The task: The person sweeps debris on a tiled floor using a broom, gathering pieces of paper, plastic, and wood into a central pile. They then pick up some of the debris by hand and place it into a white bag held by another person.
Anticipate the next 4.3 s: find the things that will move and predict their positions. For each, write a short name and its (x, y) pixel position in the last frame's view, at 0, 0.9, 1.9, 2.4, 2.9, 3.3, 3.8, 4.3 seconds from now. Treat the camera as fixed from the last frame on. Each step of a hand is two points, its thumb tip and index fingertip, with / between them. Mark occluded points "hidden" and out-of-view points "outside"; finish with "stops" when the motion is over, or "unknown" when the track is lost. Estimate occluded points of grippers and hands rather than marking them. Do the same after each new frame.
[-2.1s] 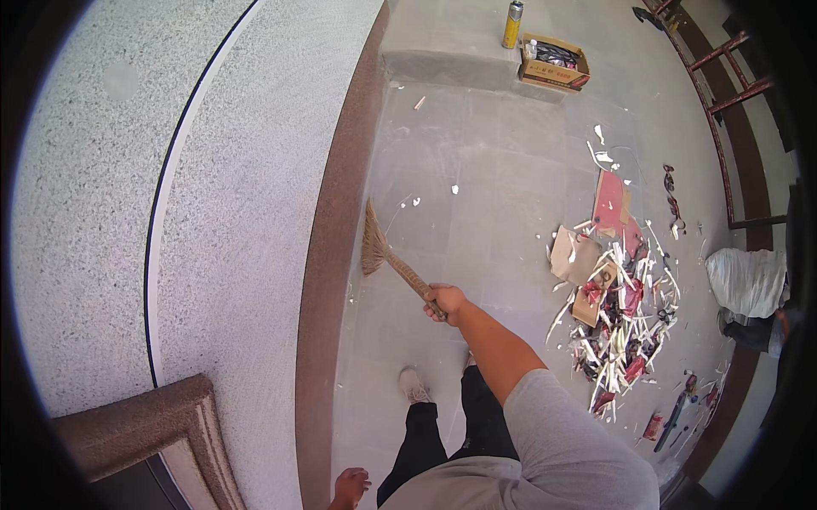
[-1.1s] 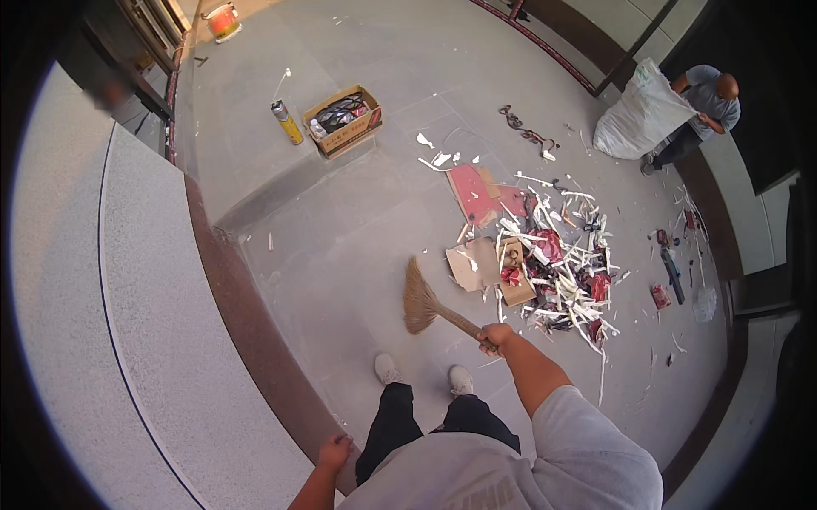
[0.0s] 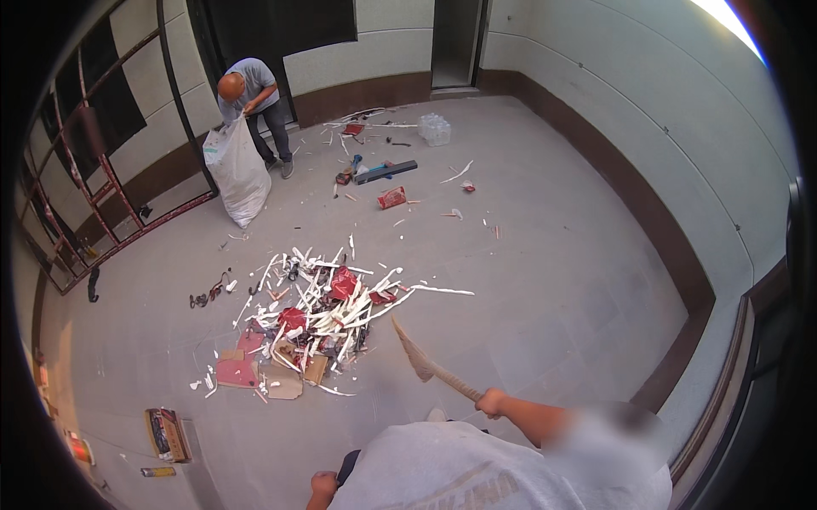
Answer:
straw hand broom: (431, 367) (542, 257) (448, 225) (472, 173) (476, 147) (447, 175) (454, 173) (403, 192)
crumpled red and white wrapper: (468, 187) (468, 187) (468, 187) (468, 187) (468, 187) (465, 193) (421, 198) (398, 215)
left hand: (334, 471)/(333, 472) (361, 251)/(362, 253) (412, 258)/(408, 263) (376, 333)/(377, 338) (453, 213)/(450, 220) (451, 216)/(449, 225) (442, 236)/(442, 245) (405, 237)/(407, 244)
right hand: (476, 406)/(484, 409) (542, 289)/(545, 287) (463, 247)/(462, 251) (498, 194)/(497, 192) (486, 161)/(487, 162) (474, 190)/(472, 192) (484, 184)/(481, 185) (444, 188)/(442, 193)

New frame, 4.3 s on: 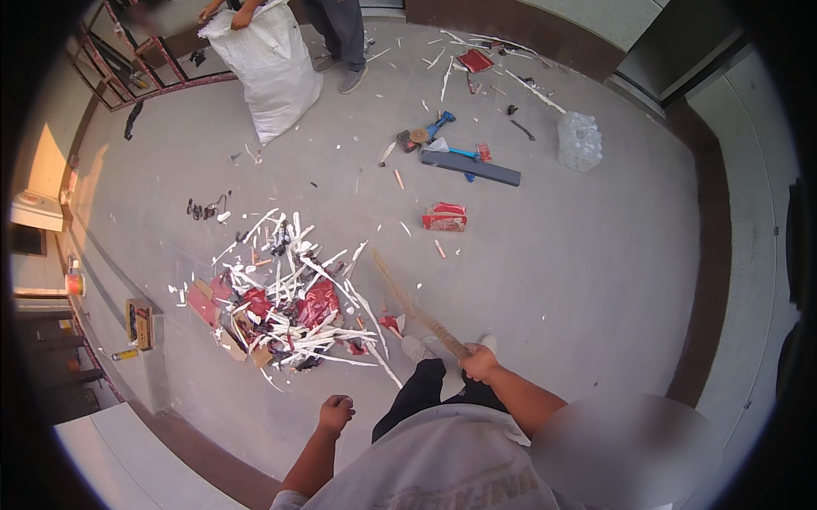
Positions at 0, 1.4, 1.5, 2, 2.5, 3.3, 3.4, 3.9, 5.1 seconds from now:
straw hand broom: (415, 310) (553, 111) (563, 109) (513, 62) (515, 83) (564, 52) (594, 70) (520, 54) (564, 42)
small red packet: (483, 152) (483, 152) (483, 152) (483, 152) (496, 120) (497, 40) stops
left hand: (350, 400)/(351, 400) (415, 284)/(415, 279) (411, 274)/(408, 268) (422, 119)/(420, 124) (537, 182)/(533, 189) (515, 123)/(514, 130) (512, 129)/(512, 135) (514, 109)/(509, 118) (503, 73)/(498, 80)
right hand: (463, 361)/(461, 355) (570, 159)/(568, 158) (570, 143)/(569, 144) (530, 86)/(530, 87) (560, 94)/(553, 92) (609, 81)/(605, 75) (615, 93)/(615, 94) (538, 75)/(537, 78) (572, 54)/(571, 56)

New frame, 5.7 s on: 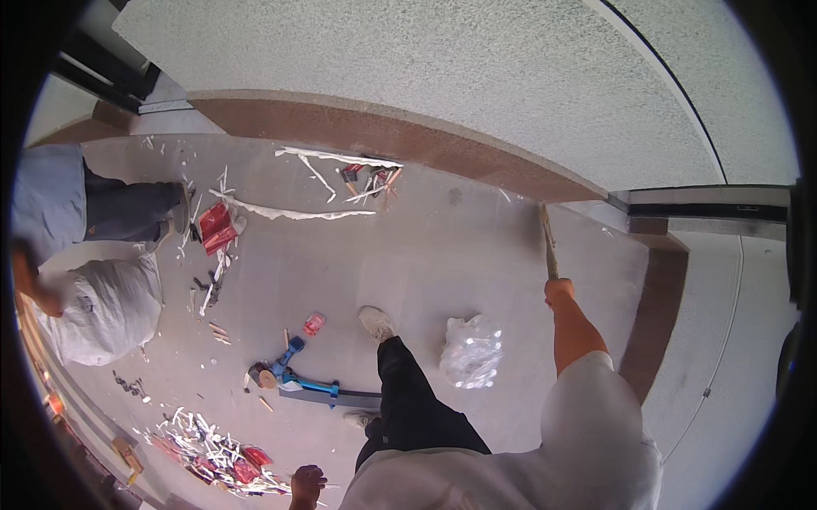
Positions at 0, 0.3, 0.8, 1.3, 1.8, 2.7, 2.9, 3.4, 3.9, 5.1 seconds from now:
straw hand broom: (549, 245) (462, 228) (377, 227) (269, 259) (200, 415) (215, 388) (214, 381) (194, 418) (197, 452) (134, 319)
shiny red plastic bag: (216, 227) (216, 227) (216, 227) (216, 227) (216, 227) (216, 227) (216, 227) (216, 227) (216, 227) (135, 346)
long white foam strip: (291, 214) (291, 214) (291, 214) (248, 216) (194, 343) (188, 378) (188, 378) (188, 378) (182, 399) hidden
small red packet: (313, 324) (313, 324) (313, 324) (313, 324) (313, 324) (209, 384) (163, 396) (160, 352) stops
left hand: (316, 472)/(318, 469) (320, 456)/(320, 451) (321, 459)/(322, 455) (339, 467)/(341, 464) (308, 497)/(311, 494) outside/(328, 509) outside/(324, 508) outside outside (215, 478)/(219, 475)
right hand: (553, 286)/(550, 290) (456, 271)/(452, 273) (451, 305)/(452, 281) (297, 324)/(303, 309) (248, 423)/(243, 407) (261, 414)/(262, 411) (260, 414)/(262, 410) (228, 435)/(228, 431) (224, 460)/(224, 452) (160, 329)/(162, 313)

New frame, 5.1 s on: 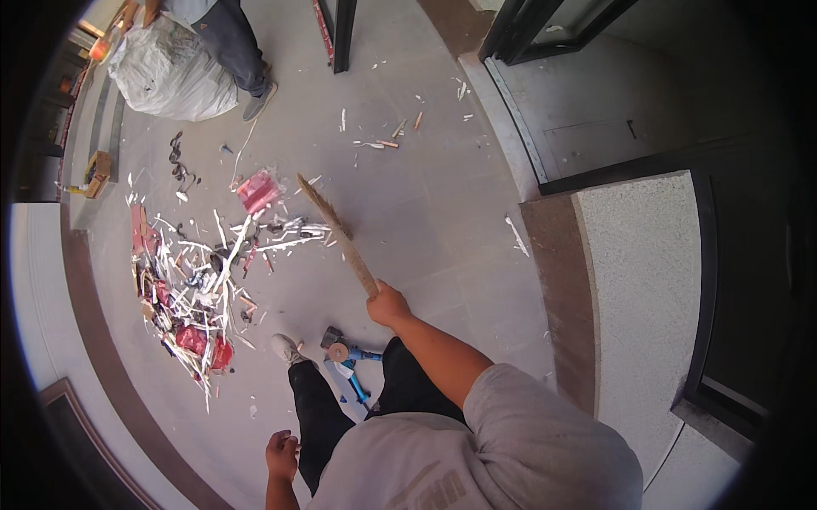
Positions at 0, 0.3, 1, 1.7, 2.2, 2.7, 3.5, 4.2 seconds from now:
straw hand broom: (340, 236) (476, 226) (352, 246) (440, 110) (589, 74) (654, 88) (647, 185) (663, 152)
shiny red plastic bag: (258, 191) (209, 204) stops
left hand: (292, 439)/(291, 434) (285, 413)/(285, 409) (295, 328)/(297, 326) (420, 147)/(433, 165) (548, 102)/(539, 102) (630, 94)/(627, 92) (627, 171)/(624, 167) (644, 119)/(642, 118)
right hand: (376, 297)/(381, 279) (502, 308)/(513, 290) (375, 308)/(385, 293) (455, 159)/(442, 159) (764, 221)/(757, 211) (761, 188)/(752, 200) (776, 189)/(766, 195) (768, 193)/(763, 171)

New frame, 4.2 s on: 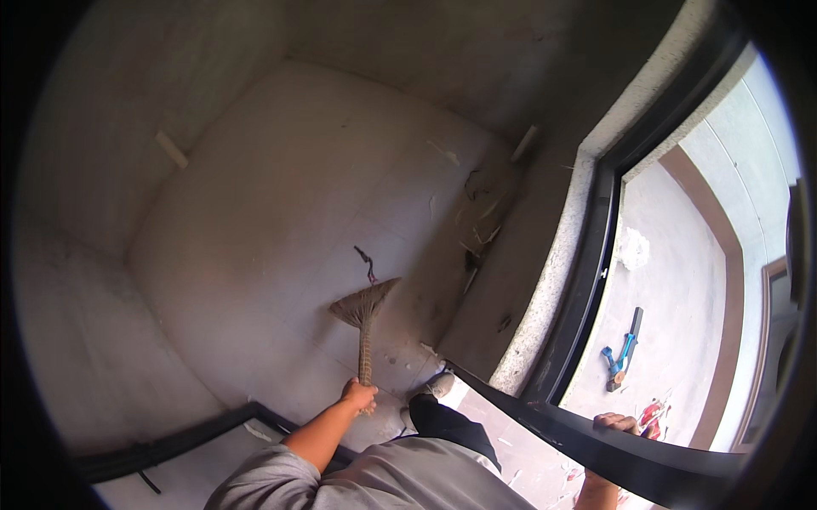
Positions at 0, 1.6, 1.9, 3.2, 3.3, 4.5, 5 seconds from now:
straw hand broom: (365, 325) (441, 257) (413, 302) (359, 374) (359, 377) (378, 345) (368, 357)
left hand: (376, 388)/(367, 384) (396, 290)/(399, 277) (363, 326)/(371, 313) (261, 209)/(260, 207) (266, 211)/(264, 209) (289, 200)/(284, 201) (302, 218)/(301, 218)
right hand: (649, 428)/(626, 443) (598, 494)/(598, 478) (568, 507)/(573, 488) (290, 398)/(289, 401) (289, 401)/(288, 404) (310, 380)/(306, 378) (299, 392)/(293, 388)

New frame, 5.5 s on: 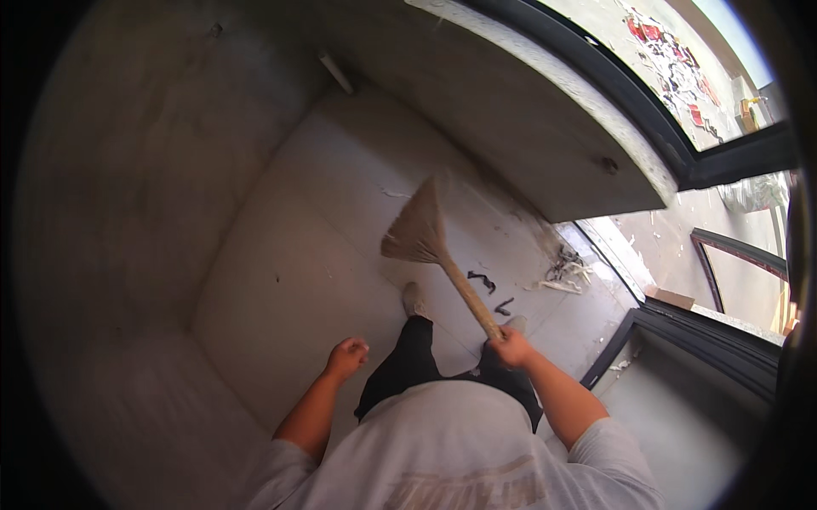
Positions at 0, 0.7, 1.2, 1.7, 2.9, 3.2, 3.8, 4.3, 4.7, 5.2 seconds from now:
straw hand broom: (442, 256) (486, 294) (613, 291) (595, 315) (611, 286) (649, 282) (644, 273) (619, 279) (614, 272) (628, 274)
left hand: (365, 347)/(364, 344) (306, 346)/(306, 348) (353, 334)/(352, 330) (519, 318)/(517, 304) (648, 160)/(655, 129) (645, 161)/(651, 124) (637, 163)/(639, 137) (642, 167)/(641, 153) stops
right hand: (489, 341)/(491, 330) (508, 356)/(513, 349) (630, 339)/(630, 338) (595, 377)/(597, 368) (619, 345)/(616, 340) (647, 351)/(647, 346) (650, 347)/(648, 341) (630, 333)/(626, 331) (628, 322)/(624, 319) (644, 324)/(641, 319)

